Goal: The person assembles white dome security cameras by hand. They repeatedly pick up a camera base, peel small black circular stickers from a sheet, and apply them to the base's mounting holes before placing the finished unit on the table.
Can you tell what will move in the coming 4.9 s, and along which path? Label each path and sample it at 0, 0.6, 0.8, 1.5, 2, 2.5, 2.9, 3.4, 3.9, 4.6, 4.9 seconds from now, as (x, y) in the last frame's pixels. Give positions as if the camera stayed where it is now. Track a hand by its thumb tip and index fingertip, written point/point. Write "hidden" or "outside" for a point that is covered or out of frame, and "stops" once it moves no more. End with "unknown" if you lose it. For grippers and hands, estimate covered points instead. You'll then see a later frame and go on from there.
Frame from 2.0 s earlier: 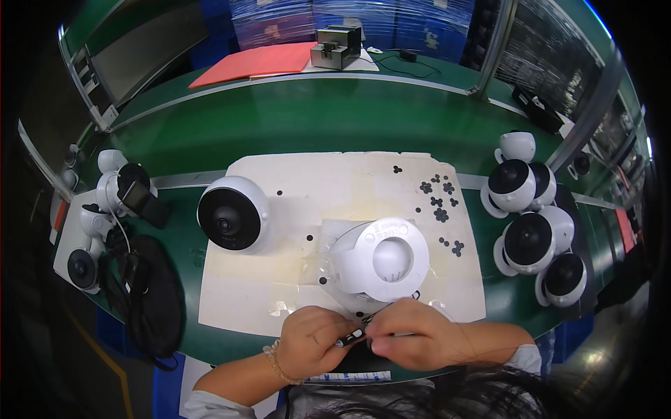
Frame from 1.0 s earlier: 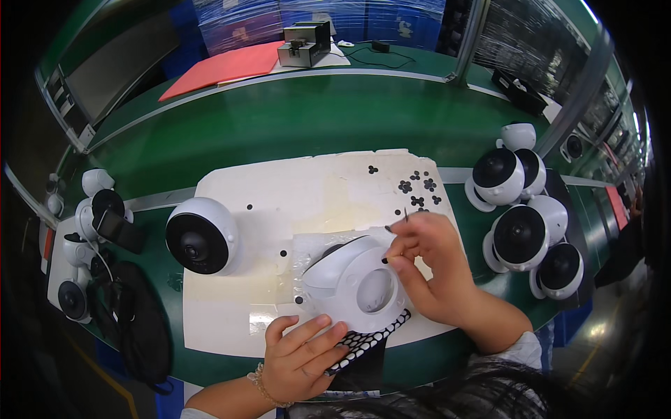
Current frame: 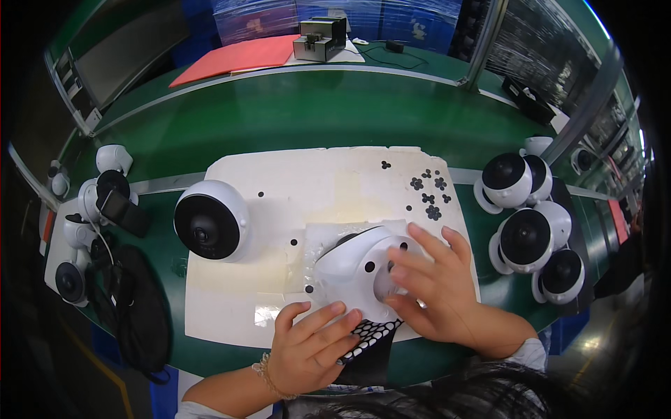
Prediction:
white dome camera: (365, 270) (370, 271) (371, 271) (372, 271) (372, 272) (375, 270) (392, 196) (472, 131) stops
white dome camera: (212, 220) (212, 220) (212, 220) (212, 220) (212, 220) (212, 220) (212, 220) (212, 220) (241, 235) (368, 268) (368, 268)
black sticker sheet: (367, 341) (367, 346) (370, 343) (372, 339) (373, 337) (375, 335) (374, 342) (382, 346) (385, 346) (359, 345) (356, 346)
left hand: (340, 349)/(352, 339) (355, 346)/(349, 337) (355, 346)/(352, 334) (351, 347)/(348, 337) (349, 347)/(346, 336) (348, 346)/(347, 336) (341, 358)/(349, 347) (345, 371)/(362, 350) (344, 366)/(370, 347) (333, 345)/(324, 334) (330, 345)/(316, 330)
right hand: (399, 290)/(390, 280) (390, 319)/(390, 310) (395, 323)/(402, 308) (417, 306)/(418, 299) (416, 299)/(414, 290) (429, 287)/(426, 254) (447, 184)/(430, 183) (338, 184)/(337, 181) (259, 258)/(255, 232) (401, 340)/(413, 309) (399, 333)/(401, 321)

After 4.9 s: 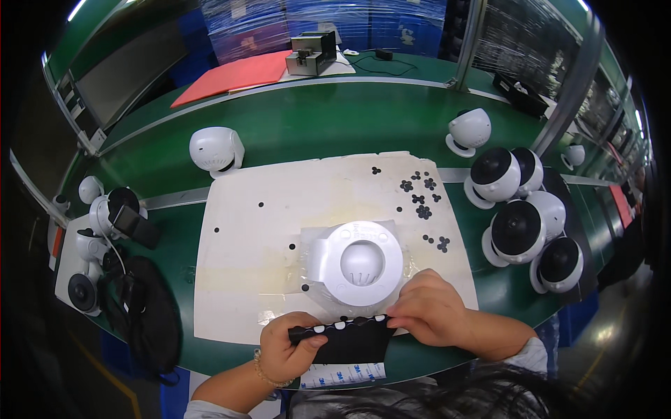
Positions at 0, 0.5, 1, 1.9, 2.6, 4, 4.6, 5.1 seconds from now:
left hand: (325, 338)/(312, 324) (328, 340)/(311, 328) (332, 345)/(330, 333) (328, 342)/(332, 330) (329, 345)/(334, 331) (339, 336)/(334, 325) (342, 337)/(333, 327) (340, 336)/(330, 329)
right hand: (389, 324)/(387, 310) (389, 340)/(390, 327) (384, 332)/(389, 317) (405, 251)/(412, 196) (405, 262)/(390, 233) (365, 304)/(364, 301) (376, 328)/(369, 318) (396, 298)/(395, 291)

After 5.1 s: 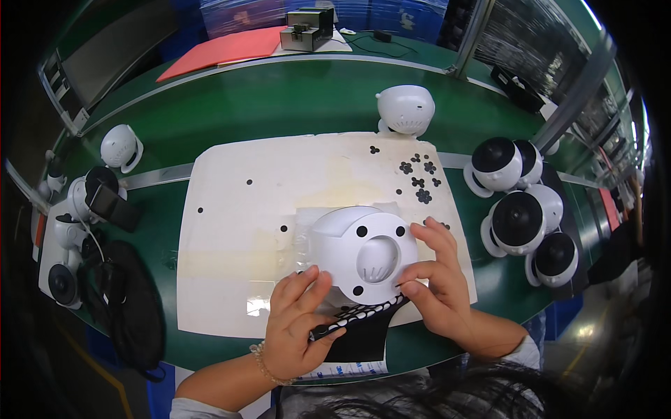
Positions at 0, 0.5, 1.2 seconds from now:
white dome camera: (362, 255) (360, 255) (364, 135)
right hand: (401, 288)/(400, 281) (399, 294)/(395, 286) (391, 145)/(383, 138)

